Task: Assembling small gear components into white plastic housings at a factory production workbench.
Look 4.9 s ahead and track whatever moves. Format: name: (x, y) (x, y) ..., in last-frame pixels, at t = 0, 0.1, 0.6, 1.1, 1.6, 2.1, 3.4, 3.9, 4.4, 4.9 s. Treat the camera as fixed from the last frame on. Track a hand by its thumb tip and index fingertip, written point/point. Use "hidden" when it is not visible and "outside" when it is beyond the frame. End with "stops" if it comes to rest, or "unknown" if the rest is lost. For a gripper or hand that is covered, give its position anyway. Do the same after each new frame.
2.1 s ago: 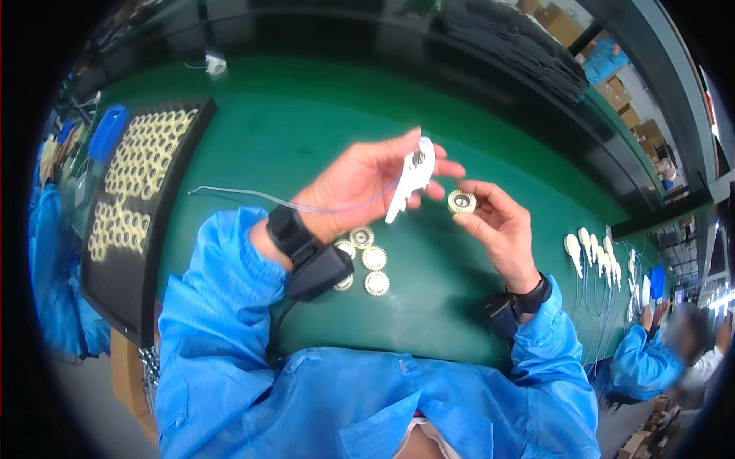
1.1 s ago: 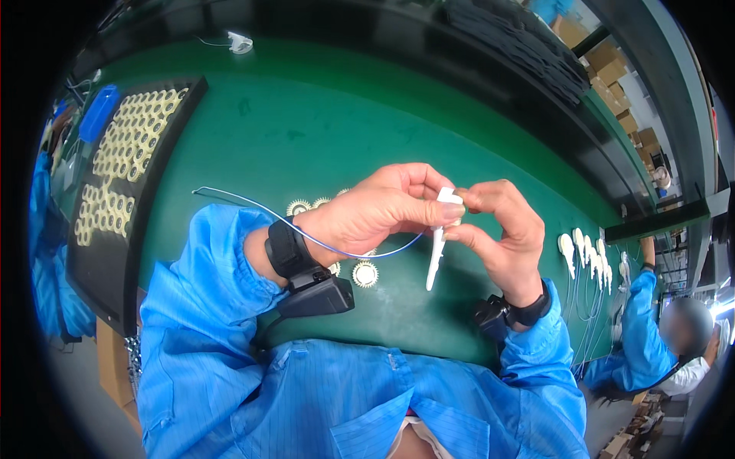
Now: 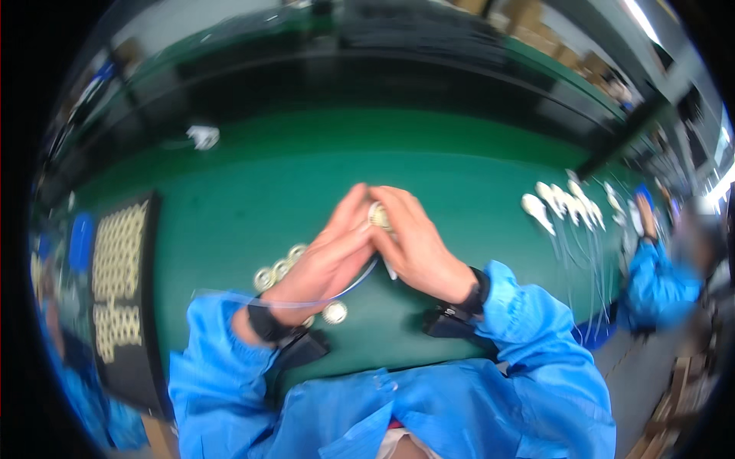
white plastic housing with wire: (386, 239) (410, 220) (591, 217) hidden hidden hidden hidden hidden hidden hidden
cream plastic gear: (379, 215) (404, 206) (593, 215) hidden hidden hidden hidden hidden hidden hidden
white plastic housing with wire: (203, 137) (203, 137) (203, 137) (203, 137) (246, 127) (260, 217) (331, 263) (331, 269) (394, 231) (674, 234)
cream plastic gear: (335, 312) (335, 312) (335, 312) (335, 312) (335, 312) (335, 312) (388, 219) (382, 230) (384, 217) hidden
left hand: (365, 227)/(373, 189) (377, 248)/(385, 198) (377, 244)/(390, 244) (381, 229)/(392, 234) (331, 197)/(344, 196) (298, 166)/(331, 170) (356, 212)/(377, 201) (371, 230)/(379, 215) (381, 235)/(384, 202) (366, 234)/(374, 218)
right hand: (374, 231)/(381, 185) (399, 214)/(406, 175) (588, 218)/(584, 196) (546, 182)/(533, 153) (263, 145)/(266, 122) (346, 189)/(292, 168) (400, 229)/(390, 196) (389, 245)/(385, 215) (376, 254)/(384, 197) (616, 219)/(618, 197)

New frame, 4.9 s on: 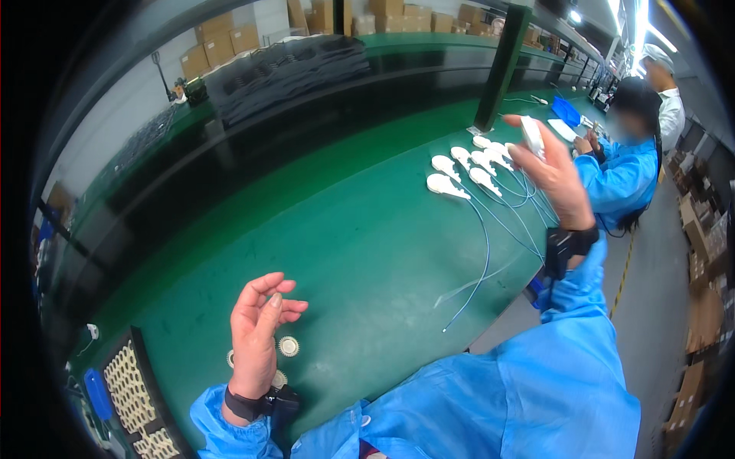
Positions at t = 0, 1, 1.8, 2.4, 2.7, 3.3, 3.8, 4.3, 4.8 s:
white plastic housing with wire: (92, 333) (92, 333) (92, 333) (92, 333) (92, 333) (92, 333) (92, 333) (122, 284) (154, 246)
cream plastic gear: (288, 345) (288, 345) (301, 258) (291, 260) (291, 262) (289, 273) (289, 275) (294, 278) (294, 271)
left hand: (276, 294)/(282, 276) (209, 270)/(213, 256) (394, 335)/(394, 317) (531, 314)/(540, 284) (532, 269)/(540, 249) unknown
right hand: (510, 151)/(504, 128) (314, 348)/(281, 320) (301, 269)/(288, 256) (290, 270)/(278, 257) (289, 271)/(277, 258) (290, 282)/(280, 266) (289, 284)/(278, 268) (297, 288)/(282, 274) (295, 281)/(285, 268)

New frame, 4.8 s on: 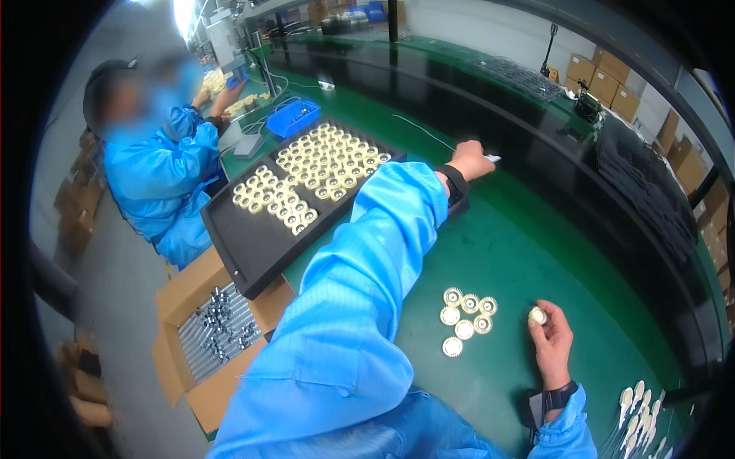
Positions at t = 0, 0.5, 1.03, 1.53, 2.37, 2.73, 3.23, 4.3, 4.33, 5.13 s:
white plastic housing with wire: (491, 158) (566, 314) (584, 312) (591, 322) (585, 337) (586, 334) (579, 338) (558, 332) (561, 336) (651, 418)
cream plastic gear: (537, 316) (605, 309) (597, 304) (599, 310) (593, 317) (587, 323) (580, 326) hidden hidden hidden
left hand: (485, 167)/(476, 154) (562, 316)/(570, 282) (578, 304)/(586, 294) (578, 301)/(587, 293) (573, 307)/(587, 309) (575, 303)/(587, 309) (578, 305)/(577, 320) (582, 317)/(589, 316) (584, 320)/(591, 317) (571, 360)/(572, 358)
right hand: (532, 322)/(538, 307) (605, 312)/(614, 284) (609, 312)/(603, 288) (604, 320)/(602, 292) (585, 328)/(599, 297) (584, 336)/(597, 309) (577, 337)/(590, 312) (573, 345)/(604, 300) (571, 346)/(604, 299) (644, 416)/(665, 401)

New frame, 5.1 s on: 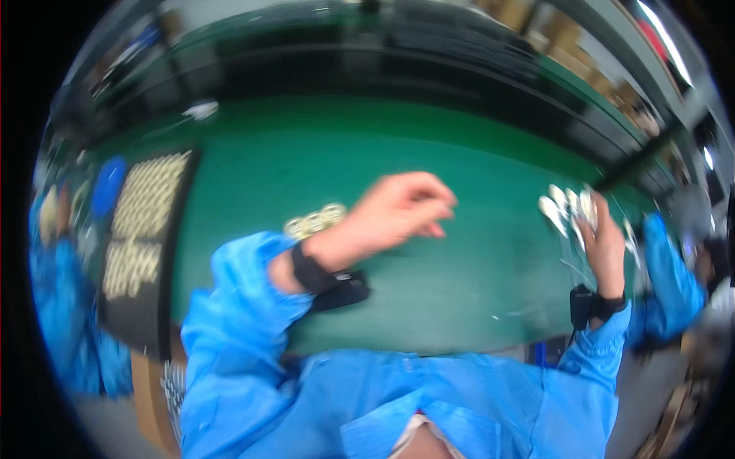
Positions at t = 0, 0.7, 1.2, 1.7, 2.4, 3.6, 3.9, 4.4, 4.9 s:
white plastic housing with wire: (202, 110) (219, 105) (243, 102) (282, 99) (433, 149) (357, 160) (461, 157) (567, 186) hidden
cream plastic gear: (334, 212) (334, 212) (334, 212) (346, 221) (458, 154) (432, 185) (425, 161) hidden hidden
left hand: (447, 204)/(451, 203) (261, 103)/(243, 94) (246, 106)/(242, 94) (279, 74)/(302, 80) (405, 135)/(433, 131) (425, 173)/(434, 164) (413, 154)/(422, 140) (424, 211)/(422, 194) (132, 322)/(134, 326)
right hand: (585, 217)/(598, 194) (432, 234)/(424, 204) (379, 218)/(361, 192) (357, 224)/(338, 211) (456, 171)/(457, 128) (436, 203)/(435, 163) (414, 195)/(425, 131) (574, 191)/(578, 169) (542, 178)/(542, 160)

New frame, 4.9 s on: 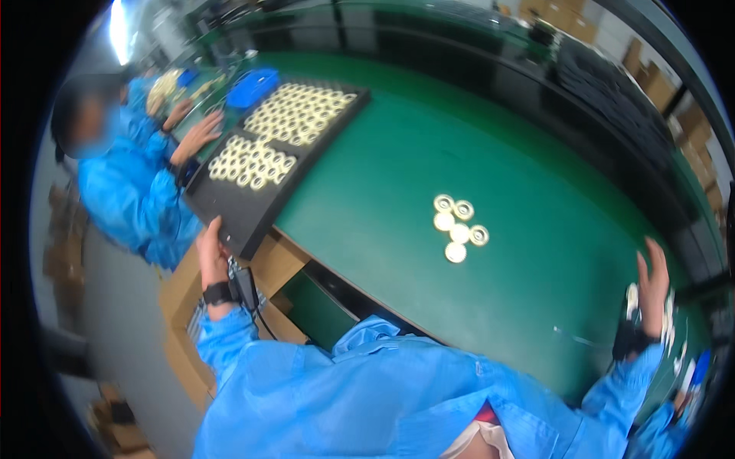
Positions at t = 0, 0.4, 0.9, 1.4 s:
black tray of gears: (270, 151) (289, 154) (450, 143) (531, 115)
left hand: (217, 220)/(215, 225) (224, 230)/(228, 217) (324, 146)/(339, 125) (427, 90)/(437, 68)
right hand: (642, 256)/(648, 239) (539, 190)/(545, 168) (568, 156)/(551, 164) (603, 192)/(603, 183)

